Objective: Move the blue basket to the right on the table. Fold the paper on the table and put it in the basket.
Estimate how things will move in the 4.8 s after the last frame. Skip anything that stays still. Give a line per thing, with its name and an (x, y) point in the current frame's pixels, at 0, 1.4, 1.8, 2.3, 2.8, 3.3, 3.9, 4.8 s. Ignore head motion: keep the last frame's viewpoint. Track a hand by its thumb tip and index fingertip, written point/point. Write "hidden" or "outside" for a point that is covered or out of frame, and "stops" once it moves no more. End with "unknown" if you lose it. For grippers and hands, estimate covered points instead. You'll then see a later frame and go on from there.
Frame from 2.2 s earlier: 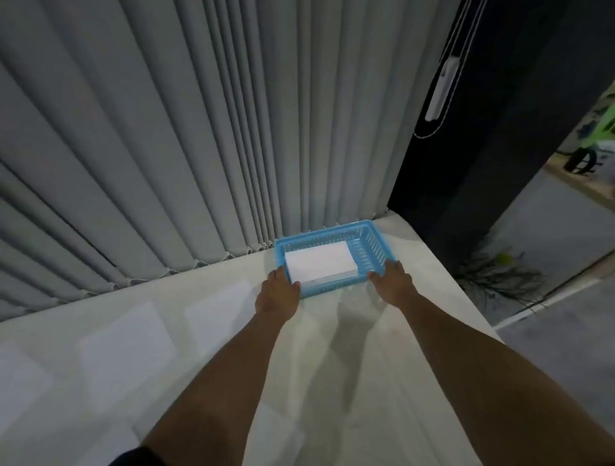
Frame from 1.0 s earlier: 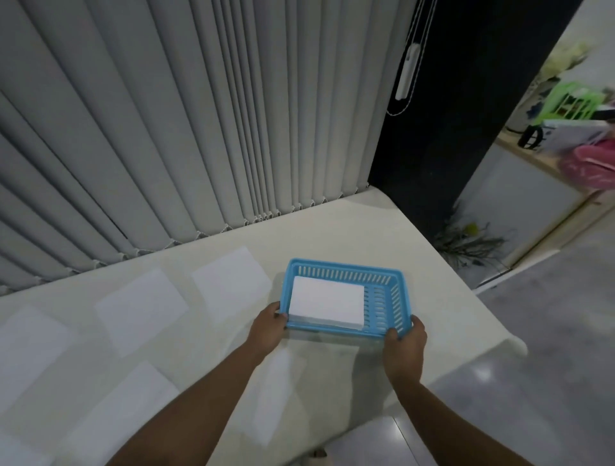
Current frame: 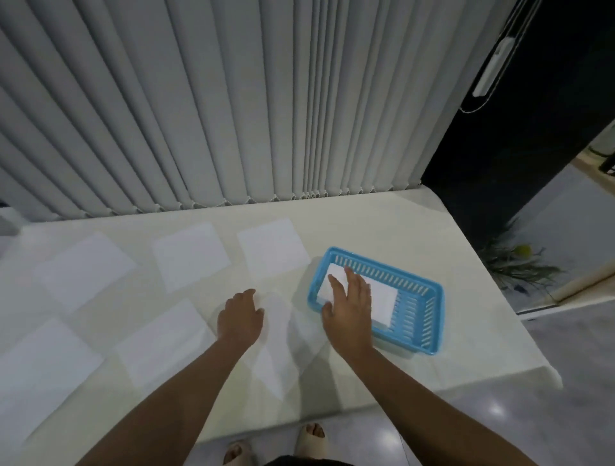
white paper sheet: (277, 341) (276, 335) (274, 338) (258, 295) (280, 285) (348, 271) (362, 294) (358, 294)
left hand: (260, 306)/(251, 290) (265, 333)/(260, 327) (268, 320)/(259, 316) (251, 300)/(248, 286) (260, 280)/(266, 279) (306, 272)/(309, 273) (307, 286)/(319, 274) (307, 288)/(320, 279)
right hand: (329, 307)/(333, 281) (301, 327)/(296, 322) (302, 336)/(294, 314) (269, 307)/(280, 321) (297, 300)/(302, 315) (379, 286)/(375, 289) (403, 301)/(399, 302) (394, 303)/(396, 303)

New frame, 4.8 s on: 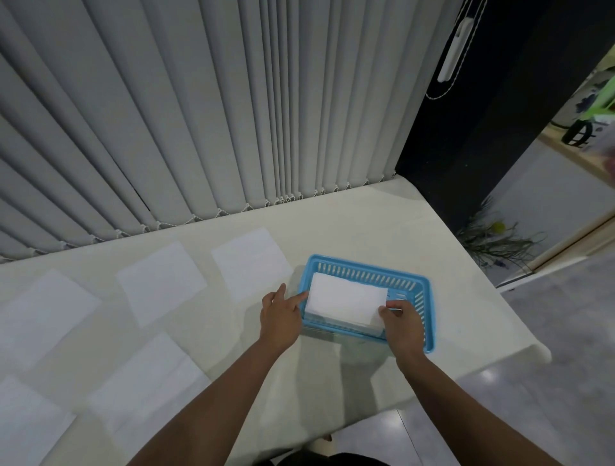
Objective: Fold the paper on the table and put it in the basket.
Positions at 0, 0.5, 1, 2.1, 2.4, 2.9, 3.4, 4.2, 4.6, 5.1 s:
white paper sheet: (252, 263) (252, 263) (252, 263) (252, 263) (252, 263) (253, 262) (263, 272) (271, 271) (268, 270) (295, 236)
left hand: (293, 303)/(305, 290) (296, 302)/(305, 287) (329, 298)/(324, 273) (233, 261)/(223, 248) (233, 253)/(228, 243) (227, 250)/(234, 241) (241, 288)/(247, 274) (250, 264)/(248, 253) (253, 256)/(253, 257) (290, 246)/(295, 238)
right hand: (384, 306)/(386, 304) (379, 307)/(386, 305) (356, 306)/(368, 283) (274, 247)/(280, 228) (260, 241)/(261, 227) (260, 234)/(259, 230) (280, 262)/(275, 264) (287, 257)/(284, 240) (294, 258)/(291, 253) (308, 259)/(304, 272)

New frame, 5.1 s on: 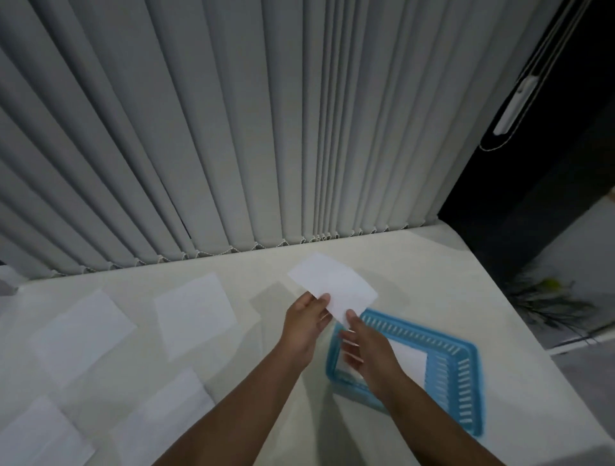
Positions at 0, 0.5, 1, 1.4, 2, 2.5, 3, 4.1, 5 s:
white paper sheet: (333, 285) (387, 334) (385, 360) (383, 359) (384, 359) (381, 358) (382, 359) (379, 359) (385, 362)
left hand: (328, 298)/(333, 288) (349, 329)/(353, 334) (329, 343)/(339, 338) (327, 342)/(341, 335) (323, 344)/(339, 338) (325, 345)/(339, 338) (325, 348)/(340, 339) (351, 348)/(351, 319) (345, 337)/(333, 323)
right hand: (346, 313)/(341, 326) (417, 363)/(426, 379) (430, 373)/(427, 381) (427, 373)/(424, 380) (432, 375)/(427, 378) (434, 381)/(423, 379) (433, 377)/(425, 377) (400, 370)/(419, 341) (457, 374)/(470, 375)

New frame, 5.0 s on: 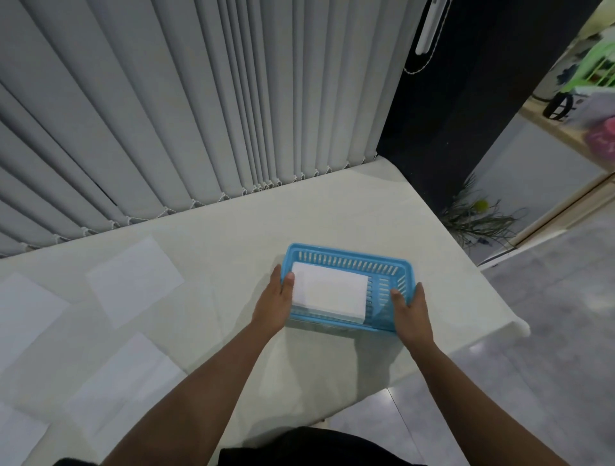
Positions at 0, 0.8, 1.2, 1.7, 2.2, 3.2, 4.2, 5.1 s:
blue plastic basket: (347, 288) (256, 294) (241, 304) stops
white paper sheet: (330, 290) (231, 301) (208, 312) (179, 326) stops
white paper sheet: (125, 392) (125, 392) (125, 392) (125, 392) (125, 392) (103, 408) (108, 418) (60, 350)
left hand: (289, 273)/(279, 264) (184, 287)/(179, 282) (171, 292)/(167, 283) (135, 324)/(129, 310) (72, 401)/(64, 378) (54, 425)/(54, 418) (81, 425)/(99, 399) (50, 368)/(46, 361)
right hand: (392, 288)/(405, 288) (297, 284)/(313, 283) (276, 304)/(296, 301) (215, 321)/(242, 288) (124, 370)/(116, 342) (101, 360)/(112, 339) (108, 417)/(134, 373) (96, 380)/(110, 399)

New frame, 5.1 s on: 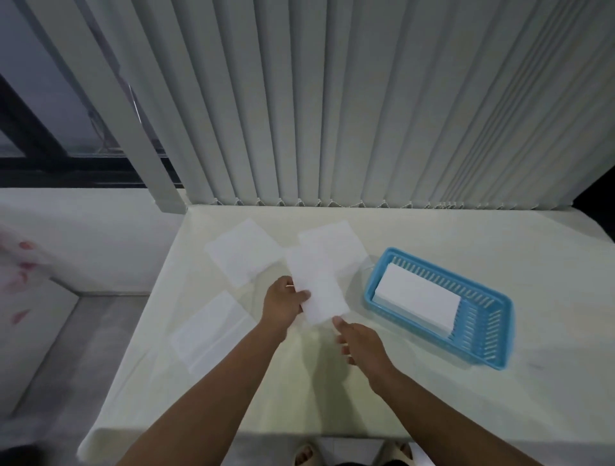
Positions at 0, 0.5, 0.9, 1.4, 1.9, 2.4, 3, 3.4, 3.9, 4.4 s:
white paper sheet: (316, 283) (359, 279) (408, 278) (420, 300) (417, 299) (416, 298) (415, 296) (416, 297) (416, 296) (410, 297)
left hand: (307, 294)/(303, 287) (339, 273)/(344, 278) (384, 272)/(385, 284) (369, 277)/(377, 274) (365, 278)/(379, 274) (367, 278)/(377, 272) (372, 281)/(380, 276) (372, 286)/(375, 282) (368, 289)/(372, 284) (415, 291)/(404, 266)
right hand: (337, 316)/(335, 336) (376, 294)/(382, 308) (444, 291)/(445, 296) (463, 311)/(462, 314) (457, 308)/(457, 310) (456, 307)/(454, 309) (462, 313)/(458, 314) (443, 315)/(456, 316) (436, 322)/(457, 312) (420, 301)/(434, 283)

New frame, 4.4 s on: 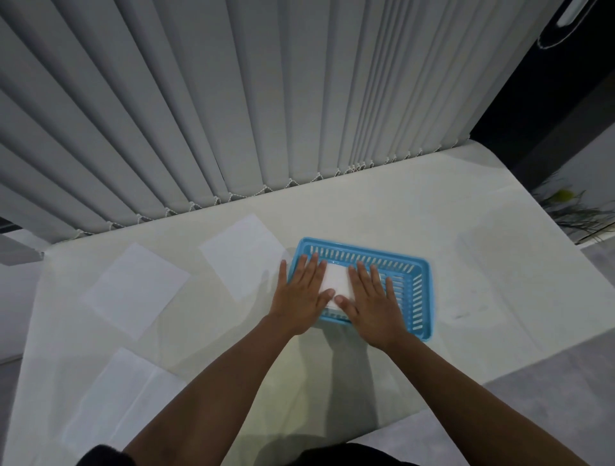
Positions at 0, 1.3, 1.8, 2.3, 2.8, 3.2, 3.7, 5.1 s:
white paper sheet: (244, 254) (244, 254) (248, 257) (249, 267) (261, 267) (258, 270) (256, 267) (335, 284)
left hand: (332, 289)/(320, 257) (214, 247)/(208, 238) (218, 246)/(218, 241) (231, 256)/(232, 260) (240, 261)/(233, 253) (249, 257)/(242, 266) (244, 267)/(238, 272) (296, 268)/(296, 270)
right hand: (341, 296)/(355, 266) (258, 227)/(255, 215) (253, 228)/(247, 208) (264, 236)/(263, 242) (276, 252)/(269, 248) (277, 255)/(273, 251) (279, 251)/(276, 245) (377, 282)/(374, 287)

